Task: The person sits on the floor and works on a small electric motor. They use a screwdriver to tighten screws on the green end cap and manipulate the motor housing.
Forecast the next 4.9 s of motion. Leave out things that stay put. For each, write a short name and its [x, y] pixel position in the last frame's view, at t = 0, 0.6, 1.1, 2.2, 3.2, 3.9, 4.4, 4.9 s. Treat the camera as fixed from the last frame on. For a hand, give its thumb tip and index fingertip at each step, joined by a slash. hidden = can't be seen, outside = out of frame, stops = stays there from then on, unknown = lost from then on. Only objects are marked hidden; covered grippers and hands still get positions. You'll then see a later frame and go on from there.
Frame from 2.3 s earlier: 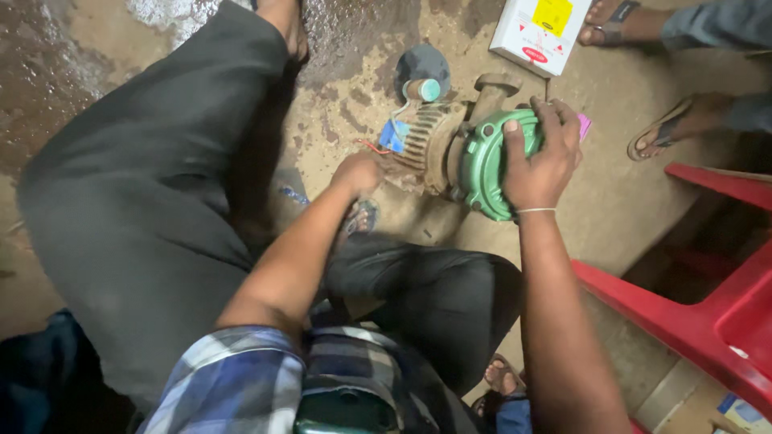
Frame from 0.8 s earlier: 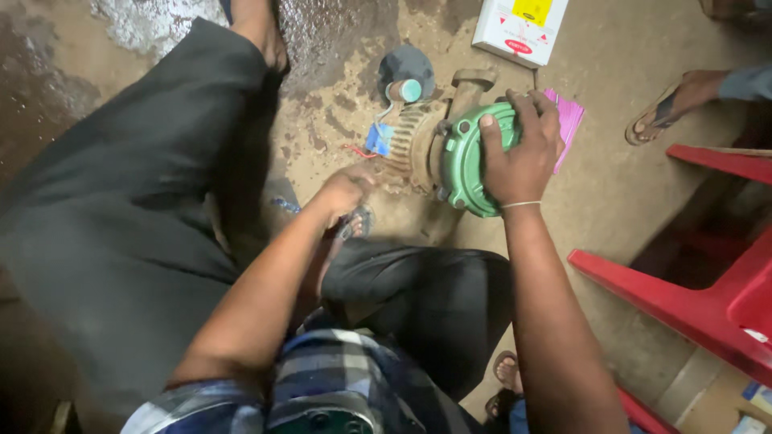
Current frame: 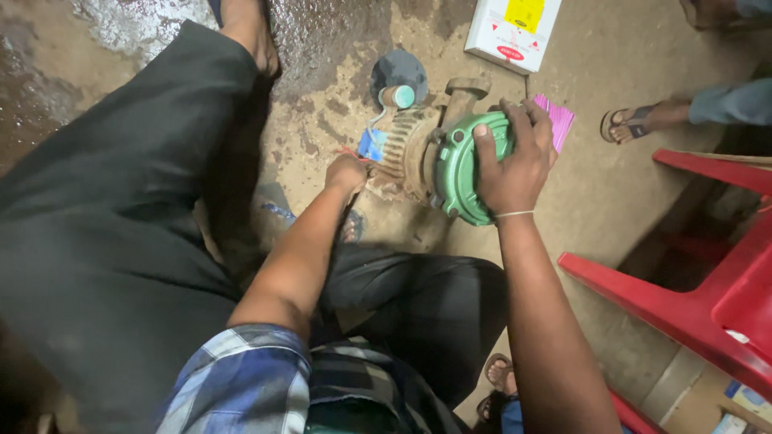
electric pump motor with green end cap: [440, 158] [439, 157] [438, 157] [439, 158] [459, 157] [459, 157] [463, 160] [452, 153]
flat-bladed hand tool with yellow handle: [370, 168] [383, 176] [378, 168] [365, 159] [308, 247] [390, 243] [439, 203] [428, 187]
left hand: [367, 161]/[366, 158] [394, 168]/[391, 168] [376, 166]/[383, 165] [382, 156]/[377, 156] [307, 257]/[316, 247] [389, 233]/[376, 195] [488, 112]/[478, 60] [470, 116]/[457, 63]
right hand: [480, 130]/[505, 105] [477, 130]/[503, 105] [480, 127]/[504, 103] [481, 127]/[506, 102] [399, 243]/[400, 213] [404, 246]/[393, 230] [441, 200]/[451, 187] [427, 189]/[424, 184]

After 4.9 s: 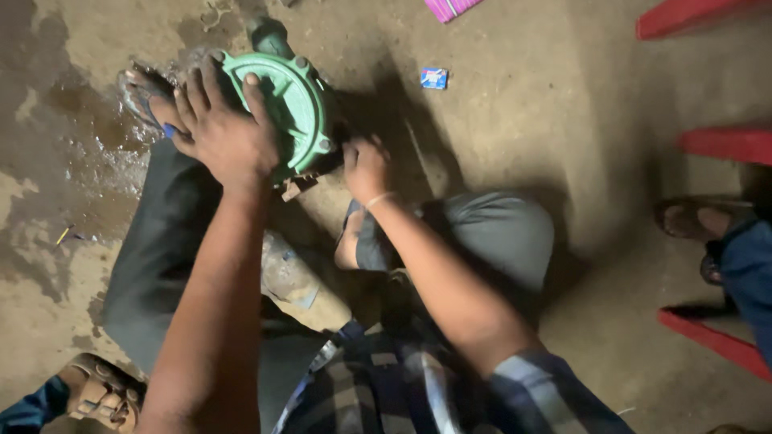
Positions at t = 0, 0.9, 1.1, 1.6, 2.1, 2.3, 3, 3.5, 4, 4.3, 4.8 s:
flat-bladed hand tool with yellow handle: [346, 142] [350, 143] [350, 144] [350, 146] [355, 144] [357, 143] [363, 140] [347, 154] [345, 157] [344, 158] [357, 155]
right hand: [343, 145]/[343, 143] [346, 136]/[347, 132] [345, 133]/[347, 128] [347, 131]/[350, 124] [347, 132]/[349, 131] [349, 134]/[353, 127] [360, 134]/[366, 122] [351, 174]/[342, 141] [334, 158]/[333, 149] [334, 169]/[335, 156] [344, 172]/[335, 155]

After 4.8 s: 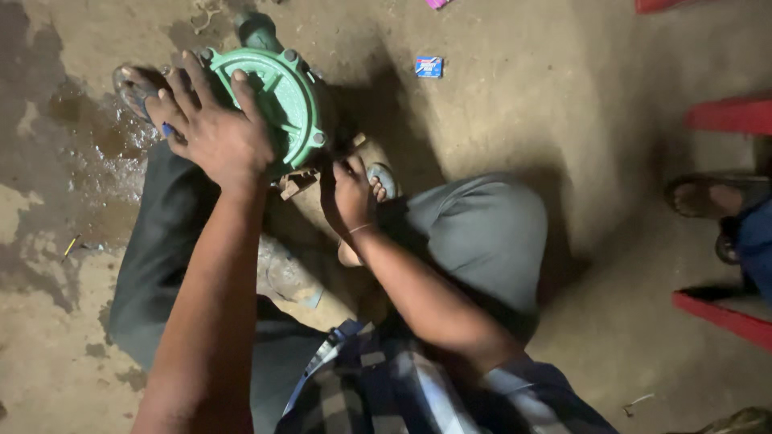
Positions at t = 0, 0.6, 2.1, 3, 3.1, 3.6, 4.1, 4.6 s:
electric pump motor with green end cap: [271, 113] [271, 113] [271, 117] [272, 116] [272, 116] [267, 117] [271, 116] [261, 92]
flat-bladed hand tool with yellow handle: [352, 147] hidden [342, 130] [343, 137] [346, 137] [360, 139] [364, 136] [354, 134]
left hand: [239, 73]/[183, 51] [238, 75]/[183, 53] [238, 79]/[180, 56] [239, 76]/[182, 54] [240, 75]/[182, 52] [238, 79]/[181, 56] [243, 77]/[189, 54] [238, 47]/[186, 7]
right hand: [341, 165]/[331, 148] [340, 156]/[336, 134] [335, 128]/[341, 129] [339, 131]/[341, 126] [341, 124]/[344, 117] [365, 118]/[374, 107] [364, 111]/[374, 106] [345, 122]/[347, 120]

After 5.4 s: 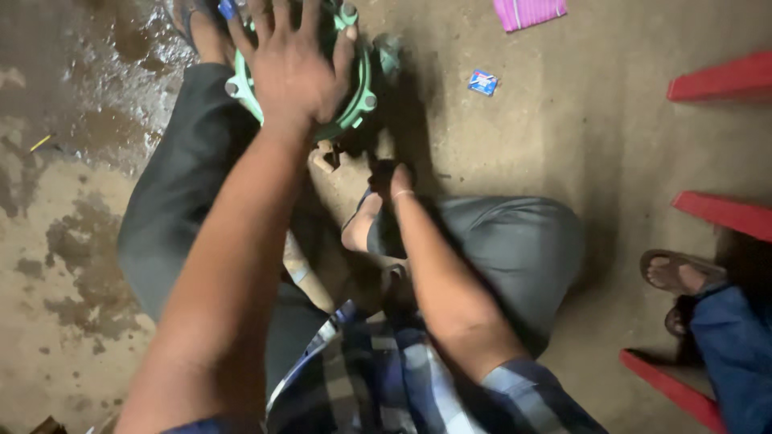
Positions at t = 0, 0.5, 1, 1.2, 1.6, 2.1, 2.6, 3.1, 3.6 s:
flat-bladed hand tool with yellow handle: [375, 165] [380, 136] [385, 149] [362, 161] [370, 170] [354, 167] [397, 149] [378, 168] [361, 185]
left hand: [352, 29]/outside [350, 37]/outside [349, 39]/outside [355, 31]/outside [360, 28]/outside [363, 36]/outside [372, 35]/outside [368, 22]/outside [361, 32]/outside
right hand: [368, 163]/[370, 163] [377, 132]/[374, 134] [367, 158]/[361, 157] [365, 155]/[357, 153] [363, 151]/[360, 157] [346, 161]/[348, 149] [393, 154]/[387, 152] [349, 155]/[352, 152] [353, 176]/[352, 168]

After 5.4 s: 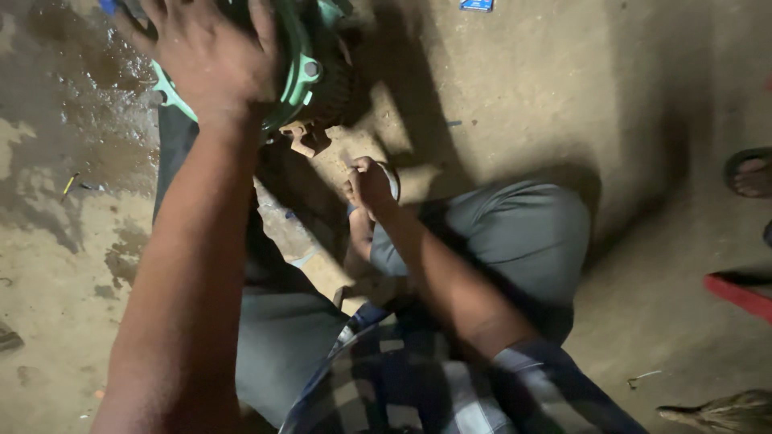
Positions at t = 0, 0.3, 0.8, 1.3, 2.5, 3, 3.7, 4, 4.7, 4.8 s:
electric pump motor with green end cap: [265, 60] [264, 61] [266, 60] [268, 59] [264, 61] [266, 61] [263, 56] [260, 49] [253, 49] [251, 44]
flat-bladed hand tool with yellow handle: [351, 166] [341, 166] [326, 159] [344, 153] [337, 160] [331, 152] [335, 136] [356, 137] hidden hidden
right hand: [343, 162]/[343, 157] [335, 158]/[332, 165] [321, 146]/[317, 154] [340, 153]/[339, 143] [336, 161]/[330, 150] [332, 146]/[325, 135] [326, 131]/[321, 124] [359, 144]/[350, 135] [341, 124]/[332, 103] [341, 129]/[331, 121]

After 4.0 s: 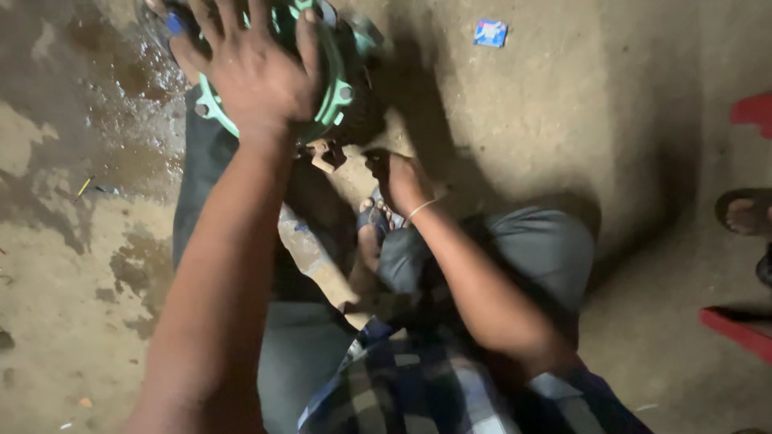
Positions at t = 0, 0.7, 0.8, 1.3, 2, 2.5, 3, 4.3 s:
flat-bladed hand tool with yellow handle: [370, 158] hidden hidden hidden [365, 159] [352, 141] [368, 163] [358, 153]
left hand: [305, 17]/outside [319, 16]/outside [320, 7]/outside [325, 5]/outside [323, 6]/outside [320, 6]/outside [320, 12]/outside [319, 12]/[290, 14]
right hand: [372, 165]/[365, 156] [357, 145]/[350, 125] [357, 150]/[347, 142] [362, 146]/[350, 140] [367, 166]/[359, 159] [363, 145]/[350, 137] [373, 161]/[370, 158] [361, 155]/[354, 146]

